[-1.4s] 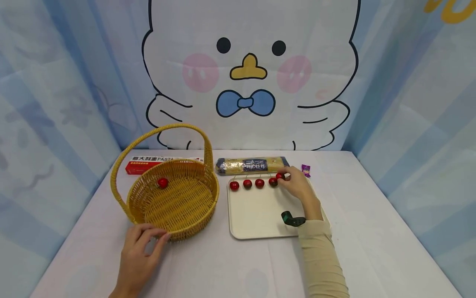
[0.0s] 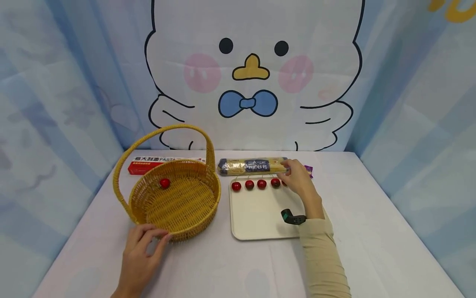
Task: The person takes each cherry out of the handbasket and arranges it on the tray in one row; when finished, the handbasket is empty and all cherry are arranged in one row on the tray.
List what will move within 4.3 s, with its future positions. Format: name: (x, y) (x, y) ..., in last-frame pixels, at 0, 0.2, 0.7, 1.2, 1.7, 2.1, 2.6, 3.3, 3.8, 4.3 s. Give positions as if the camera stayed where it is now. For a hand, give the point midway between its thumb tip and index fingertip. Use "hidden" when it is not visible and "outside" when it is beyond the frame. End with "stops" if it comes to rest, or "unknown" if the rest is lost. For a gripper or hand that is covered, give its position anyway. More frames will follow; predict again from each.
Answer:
red cherry: (165, 183) (165, 183) (165, 183) (165, 183) (165, 183) (165, 182) (166, 184) (178, 178) (203, 175) (241, 174)
right hand: (280, 168) (270, 163) (233, 160) (196, 169) (170, 173) (165, 182) (168, 189) (176, 183) (200, 179) (239, 176)

